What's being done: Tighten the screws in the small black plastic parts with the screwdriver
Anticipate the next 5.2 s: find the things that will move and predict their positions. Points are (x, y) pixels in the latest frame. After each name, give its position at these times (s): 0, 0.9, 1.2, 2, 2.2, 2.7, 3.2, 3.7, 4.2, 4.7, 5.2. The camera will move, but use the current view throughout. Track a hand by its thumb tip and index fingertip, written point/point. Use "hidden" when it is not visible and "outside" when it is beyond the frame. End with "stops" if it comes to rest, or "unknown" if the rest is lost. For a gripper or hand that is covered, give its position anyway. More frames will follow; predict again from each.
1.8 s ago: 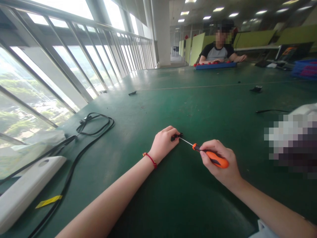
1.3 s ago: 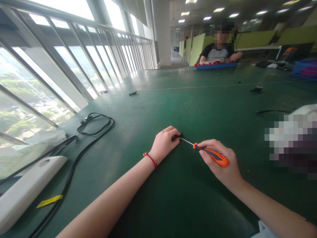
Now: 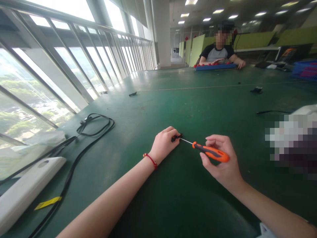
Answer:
orange and black screwdriver: (207, 150) (206, 154) (207, 154) (212, 152) (211, 152) (211, 153) (211, 149) (211, 153) (210, 154) (215, 149) (214, 146)
right hand: (201, 154)/(205, 141) (198, 155)/(200, 147) (201, 154)/(200, 153) (206, 149)/(204, 151) (204, 150)/(204, 150) (205, 150)/(211, 140) (205, 151)/(209, 141) (202, 152)/(204, 147) (202, 153)/(204, 144) (208, 147)/(205, 146) (206, 144)/(205, 144)

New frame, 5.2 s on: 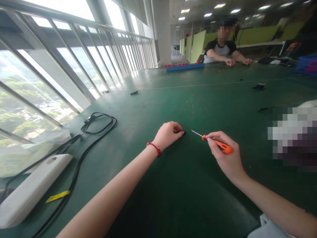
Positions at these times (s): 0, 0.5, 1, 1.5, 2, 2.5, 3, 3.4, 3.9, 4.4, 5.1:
orange and black screwdriver: (215, 142) (214, 143) (213, 143) (213, 144) (203, 142) stops
small black plastic part: (180, 132) (180, 132) (182, 133) (182, 133) (190, 145) (192, 145) (183, 135) (162, 131) (114, 135) hidden hidden
left hand: (183, 133)/(182, 133) (182, 133)/(182, 133) (184, 135)/(183, 134) (184, 132)/(183, 132) (188, 145)/(190, 145) (191, 147)/(193, 146) (182, 140)/(182, 140) (161, 134)/(161, 134) (114, 137)/(111, 138) (112, 135)/(109, 137) (112, 136)/(109, 137)
right hand: (207, 140)/(206, 141) (206, 141)/(205, 142) (206, 141)/(204, 142) (205, 141)/(204, 142) (196, 149)/(194, 142) (196, 149)/(194, 146) (198, 145)/(196, 142) (199, 146)/(197, 143) (198, 146)/(196, 144) stops

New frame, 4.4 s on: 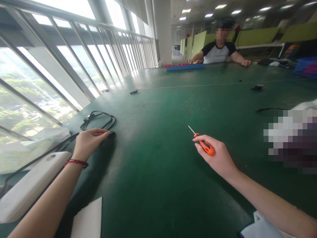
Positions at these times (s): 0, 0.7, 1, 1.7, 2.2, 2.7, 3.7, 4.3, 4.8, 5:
orange and black screwdriver: (202, 141) (202, 142) (202, 142) (206, 141) (210, 145) stops
small black plastic part: hidden hidden (112, 134) (172, 131) (178, 132) stops
left hand: (111, 133)/(109, 135) (111, 135)/(108, 135) (113, 135)/(109, 134) (174, 134)/(175, 133) (180, 133)/(181, 133) stops
right hand: (196, 145)/(193, 144) (195, 146)/(193, 144) (196, 146)/(193, 144) (199, 144)/(202, 139) (203, 144)/(204, 145) (204, 143)/(205, 144) (206, 142)/(211, 135) (205, 143)/(212, 133) (204, 143)/(208, 138) (204, 144)/(208, 137)

